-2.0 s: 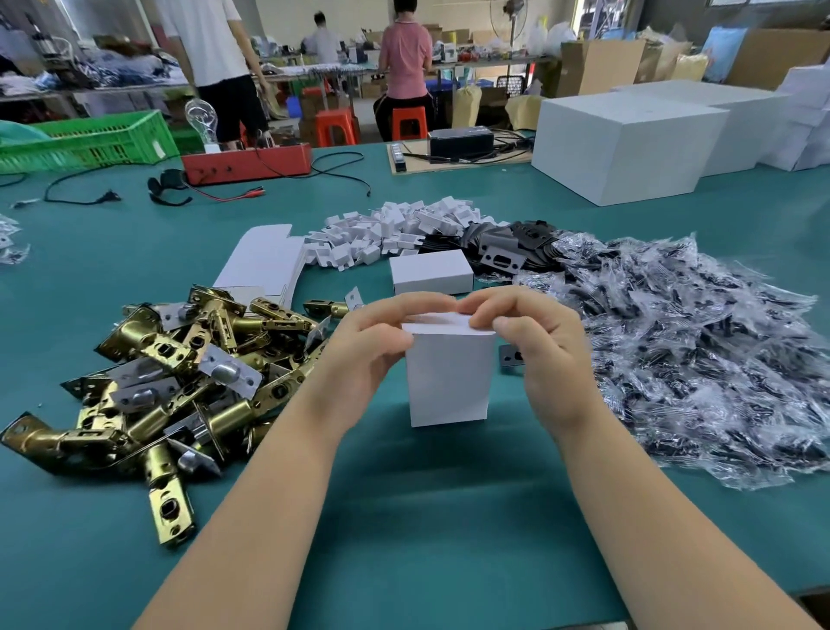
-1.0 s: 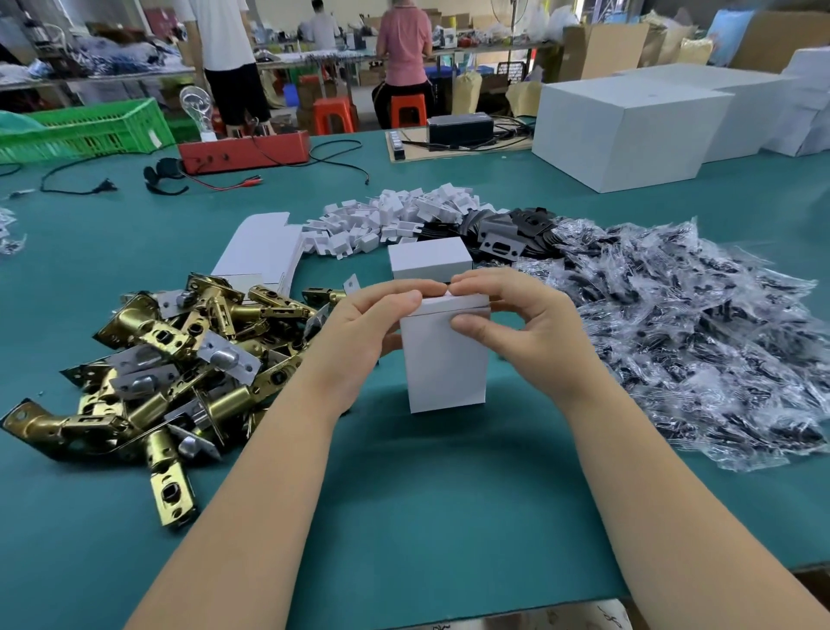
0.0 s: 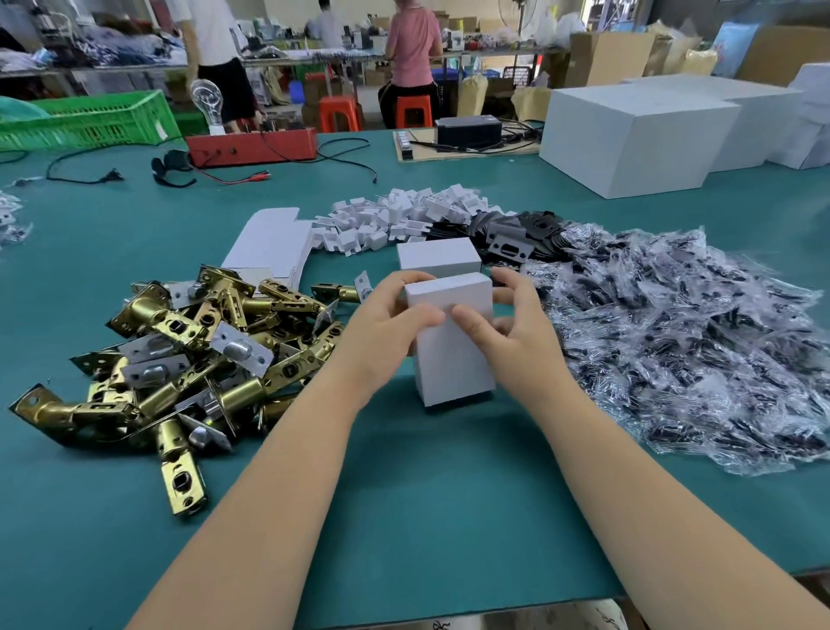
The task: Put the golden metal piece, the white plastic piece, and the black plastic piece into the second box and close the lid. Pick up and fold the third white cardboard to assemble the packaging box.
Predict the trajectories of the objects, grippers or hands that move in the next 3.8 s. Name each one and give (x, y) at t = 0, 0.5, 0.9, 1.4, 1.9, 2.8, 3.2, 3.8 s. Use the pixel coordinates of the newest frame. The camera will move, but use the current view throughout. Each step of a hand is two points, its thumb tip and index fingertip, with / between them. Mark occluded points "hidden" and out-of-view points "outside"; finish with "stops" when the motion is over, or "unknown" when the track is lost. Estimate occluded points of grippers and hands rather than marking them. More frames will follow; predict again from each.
small white cardboard box: (453, 339) (442, 314) (441, 306) (438, 292) (430, 266) (414, 237) (422, 239) (420, 240)
left hand: (439, 312)/(441, 278) (416, 303)/(401, 291) (446, 333)/(448, 303) (461, 354)/(460, 332) (456, 358)/(437, 352) (474, 361)/(458, 358) (479, 367)/(462, 361) (478, 371)/(460, 367)
right hand: (450, 305)/(485, 263) (447, 356)/(458, 298) (479, 331)/(462, 295) (476, 307)/(462, 272) (386, 304)/(442, 262) (398, 255)/(434, 228) (400, 264)/(441, 224) (394, 262)/(438, 228)

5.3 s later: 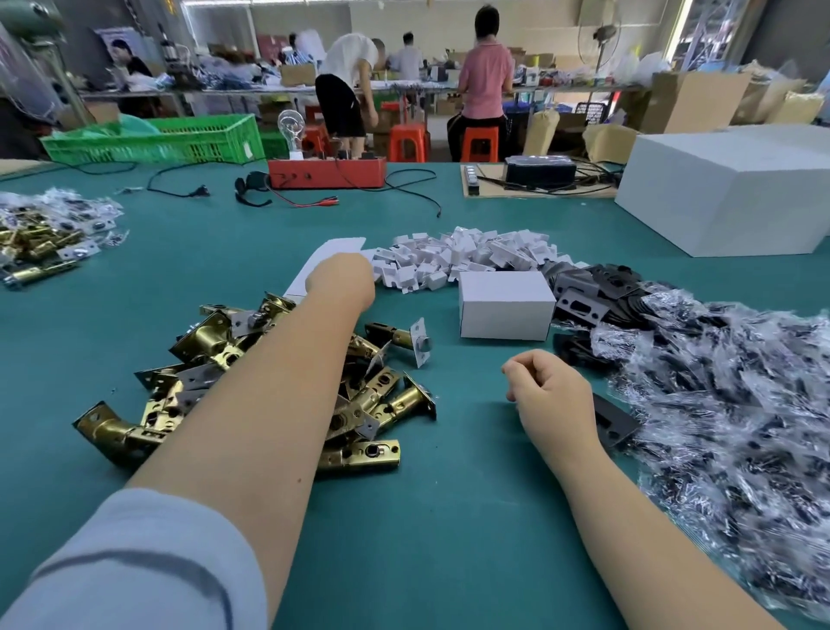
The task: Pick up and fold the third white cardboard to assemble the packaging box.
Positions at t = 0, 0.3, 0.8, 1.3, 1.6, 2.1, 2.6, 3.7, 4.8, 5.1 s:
white folding cardboard box: (324, 262) (386, 219) (507, 330) (483, 402) (475, 429) (510, 438) (520, 410) (515, 400) (525, 497) (531, 510)
left hand: (346, 286)/(356, 274) (350, 232)/(358, 219) (494, 357)/(487, 329) (465, 339)/(527, 348) (484, 335)/(537, 357) (537, 393)/(541, 412) (482, 349)/(461, 400) (501, 360)/(490, 295) (489, 387)/(513, 356) (507, 392)/(529, 378)
right hand: (511, 363)/(502, 379) (510, 363)/(502, 380) (538, 333)/(515, 340) (482, 380)/(505, 331) (490, 383)/(501, 333) (523, 352)/(545, 355) (569, 348)/(566, 400) (522, 354)/(549, 298) (499, 395)/(495, 357) (492, 404)/(502, 364)

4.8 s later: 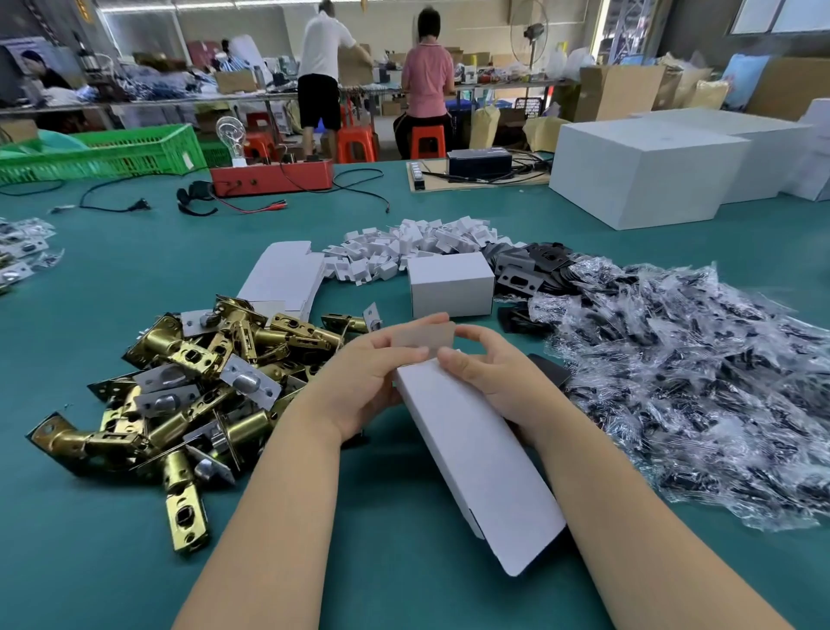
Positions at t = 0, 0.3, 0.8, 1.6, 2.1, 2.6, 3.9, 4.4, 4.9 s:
white folding cardboard box: (469, 442) (477, 453) (431, 276) (463, 323) (481, 315) (497, 321) (473, 332) (482, 324) (437, 278)
left hand: (433, 353)/(451, 323) (449, 355)/(467, 341) (379, 306)/(386, 282) (376, 289)/(392, 267) (420, 307)/(422, 300) (420, 300)/(443, 272) (417, 348)/(413, 293) (437, 311)/(395, 282) (455, 352)/(443, 319)
right hand: (438, 355)/(440, 330) (435, 366)/(447, 336) (482, 319)/(480, 280) (506, 317)/(499, 312) (494, 307)/(478, 301) (506, 308)/(493, 315) (471, 320)/(461, 340) (455, 327)/(458, 328) (491, 295)/(501, 281)

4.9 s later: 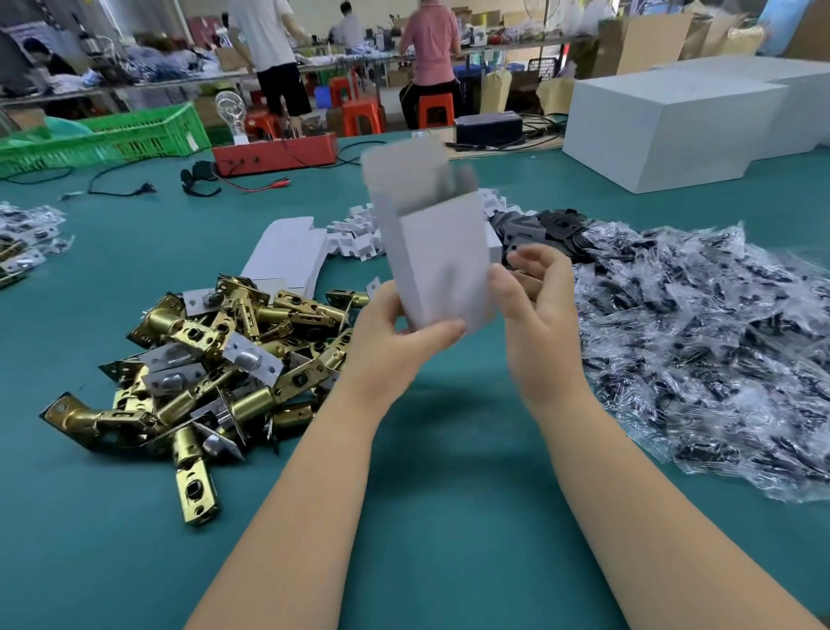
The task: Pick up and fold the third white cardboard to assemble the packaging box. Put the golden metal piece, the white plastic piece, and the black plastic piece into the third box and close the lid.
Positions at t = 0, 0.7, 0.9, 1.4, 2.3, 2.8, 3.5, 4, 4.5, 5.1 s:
white folding cardboard box: (438, 247) (453, 355) (453, 355) (462, 357) (460, 362) (458, 361) (463, 348) stops
golden metal latch: (350, 299) (350, 299) (350, 299) (350, 299) (350, 299) (350, 299) (361, 300) (377, 242) (455, 236) hidden
left hand: (458, 324)/(446, 290) (411, 279)/(445, 283) (391, 300)/(413, 251) (446, 311)/(467, 279) (428, 293)/(448, 309) (422, 289)/(450, 316) (325, 291)/(351, 295) (369, 228)/(382, 205) (444, 212)/(465, 164) (399, 243)/(418, 235)
right hand: (494, 262)/(506, 247) (490, 276)/(458, 286) (497, 307)/(484, 264) (501, 306)/(476, 271) (485, 283)/(489, 328) (466, 294)/(472, 295) (483, 290)/(495, 280) (477, 294)/(489, 280) (453, 320)/(494, 256) (458, 323)/(489, 263)

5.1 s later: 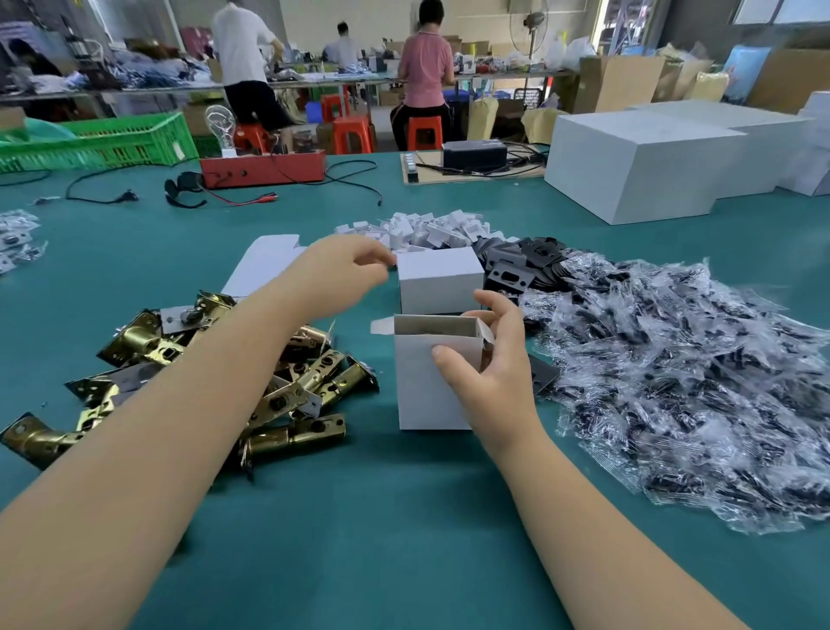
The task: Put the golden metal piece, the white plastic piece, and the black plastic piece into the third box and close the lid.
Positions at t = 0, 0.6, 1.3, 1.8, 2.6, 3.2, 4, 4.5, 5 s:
white folding cardboard box: (436, 373) (426, 368) (423, 366) (425, 366) (432, 381) (435, 377) (435, 379) (436, 374) (443, 341)
small white plastic piece: hidden hidden hidden (383, 257) (467, 325) hidden hidden hidden hidden
black plastic plate: (542, 375) (542, 375) (542, 375) (542, 375) (542, 375) (512, 364) (446, 317) (427, 309) (438, 293)
left hand: (382, 268)/(400, 260) (348, 285)/(345, 265) (350, 279)/(347, 261) (387, 240)/(390, 260) (463, 313)/(480, 273) (419, 324)/(435, 315) (421, 326)/(440, 316) (430, 345)/(410, 287) (481, 367)/(401, 294)
right hand: (436, 351)/(468, 293) (438, 352)/(449, 303) (433, 350)/(440, 305) (434, 344)/(449, 300) (439, 335)/(464, 292) (521, 365)/(530, 360) (474, 294)/(456, 276) (449, 286)/(429, 275) (463, 272)/(447, 262)

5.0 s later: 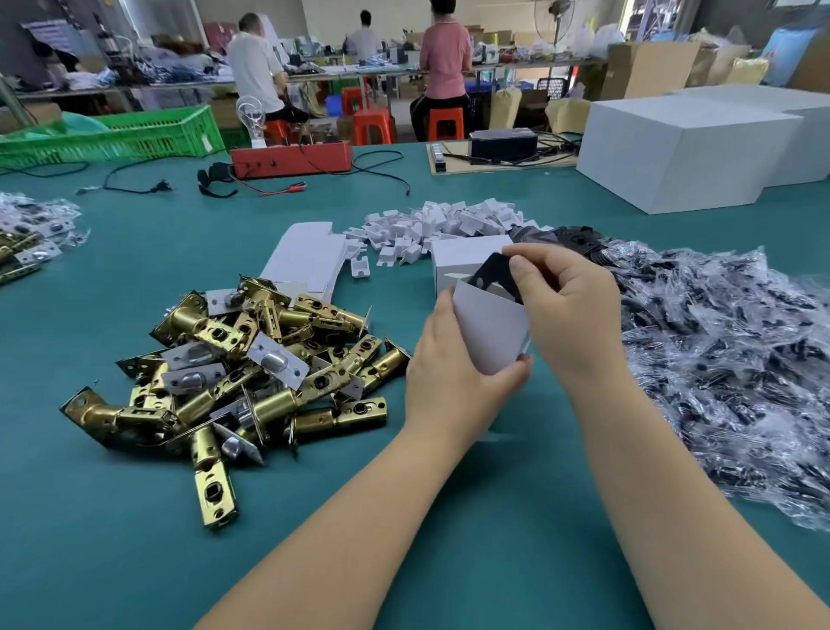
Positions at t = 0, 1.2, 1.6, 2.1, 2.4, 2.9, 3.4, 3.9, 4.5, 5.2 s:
white folding cardboard box: (490, 327) (504, 362) (504, 359) (495, 357) (486, 363) (475, 360) (483, 351) (485, 351) (484, 358) (480, 357)
small clear bag of screws: hidden (578, 297) (614, 293) (620, 276) (502, 298) hidden hidden hidden hidden hidden
left hand: (530, 354)/(446, 279) (505, 405)/(512, 368) (510, 399)/(525, 349) (512, 380)/(507, 324) (509, 388)/(521, 346) (501, 380)/(515, 341) (441, 340)/(489, 306) (442, 276)/(495, 268) (456, 310)/(477, 289) (473, 302)/(481, 283)
right hand: (516, 256)/(502, 244) (578, 295)/(563, 276) (647, 276)/(626, 261) (638, 263)/(640, 255) (494, 293)/(490, 277) (455, 322)/(465, 351) (517, 305)/(508, 311) (504, 301)/(501, 261) (496, 308)/(481, 302) (497, 298)/(492, 288)

